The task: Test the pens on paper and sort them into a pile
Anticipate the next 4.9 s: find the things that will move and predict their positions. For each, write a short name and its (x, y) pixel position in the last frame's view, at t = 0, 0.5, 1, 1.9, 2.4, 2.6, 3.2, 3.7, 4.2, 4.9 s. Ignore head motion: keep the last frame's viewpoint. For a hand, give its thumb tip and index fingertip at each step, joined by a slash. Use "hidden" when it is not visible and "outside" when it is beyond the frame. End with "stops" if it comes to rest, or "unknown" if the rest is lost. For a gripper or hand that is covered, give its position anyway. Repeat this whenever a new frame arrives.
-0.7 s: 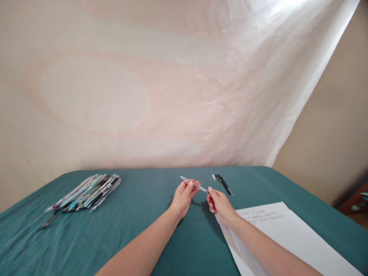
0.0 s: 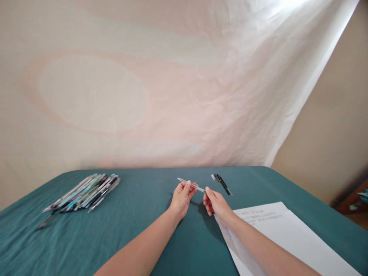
translucent white pen barrel: (191, 185) (191, 185) (190, 185) (189, 185) (189, 185) (189, 184) (188, 185) (187, 184) (171, 178) (179, 181)
thin dark pen refill with tip: hidden hidden hidden hidden hidden hidden hidden hidden (192, 190) (213, 185)
left hand: (190, 182)/(190, 185) (190, 183)/(190, 184) (189, 183)/(189, 183) (188, 184)/(189, 182) (189, 183)/(188, 184) (189, 182)/(187, 186) (189, 182)/(187, 186) (187, 181)/(186, 185) (168, 174)/(169, 177) (178, 176)/(179, 180)
right hand: (207, 188)/(204, 199) (206, 188)/(203, 198) (204, 190)/(202, 197) (202, 192)/(201, 199) (203, 191)/(200, 200) (201, 193)/(201, 200) (202, 191)/(200, 200) (201, 195)/(202, 197) (205, 199)/(207, 204) (221, 192)/(223, 197)

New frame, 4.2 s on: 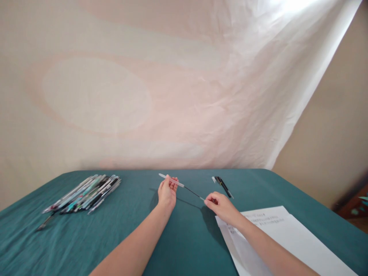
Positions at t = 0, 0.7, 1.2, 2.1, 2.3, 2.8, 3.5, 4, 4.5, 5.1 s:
translucent white pen barrel: (171, 180) (180, 183) (199, 195) (218, 194) (217, 193) (210, 187) (210, 188) (209, 187) (214, 187) (215, 186)
thin dark pen refill with tip: (195, 194) (215, 188) (221, 187) (214, 183) (214, 183) (214, 183) (214, 183) hidden hidden hidden
left hand: (169, 176)/(170, 179) (179, 178)/(180, 182) (202, 190)/(200, 193) (220, 189)/(220, 194) (220, 190)/(220, 194) (211, 180)/(215, 186) (210, 182)/(212, 186) (210, 183)/(211, 185) (209, 188)/(207, 182) (209, 187)/(209, 184)
right hand: (206, 202)/(208, 207) (222, 194)/(224, 200) (222, 194)/(223, 197) (221, 195)/(222, 195) (223, 191)/(225, 194) (219, 177)/(216, 178) (217, 180)/(216, 181) (215, 195)/(215, 192) (217, 190)/(218, 190) (216, 189)/(218, 189)

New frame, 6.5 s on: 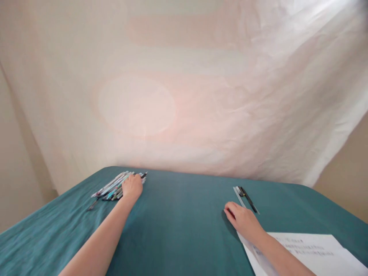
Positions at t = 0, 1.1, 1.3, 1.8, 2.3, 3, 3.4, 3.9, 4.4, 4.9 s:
pen with black grip and silver tip: hidden (218, 196) (220, 197) (221, 199) (220, 200) (221, 200) (222, 201) stops
left hand: (145, 178)/(143, 179) (212, 188)/(214, 186) (212, 188)/(215, 187) (213, 189)/(216, 189) (213, 190)/(215, 189) (214, 190)/(216, 189) (215, 191)/(217, 191) (215, 191)/(219, 189) (217, 192)/(220, 191) (218, 193)/(219, 195)
right hand: (228, 210)/(227, 213) (225, 203)/(222, 209) (229, 200)/(223, 207) (227, 203)/(222, 210) stops

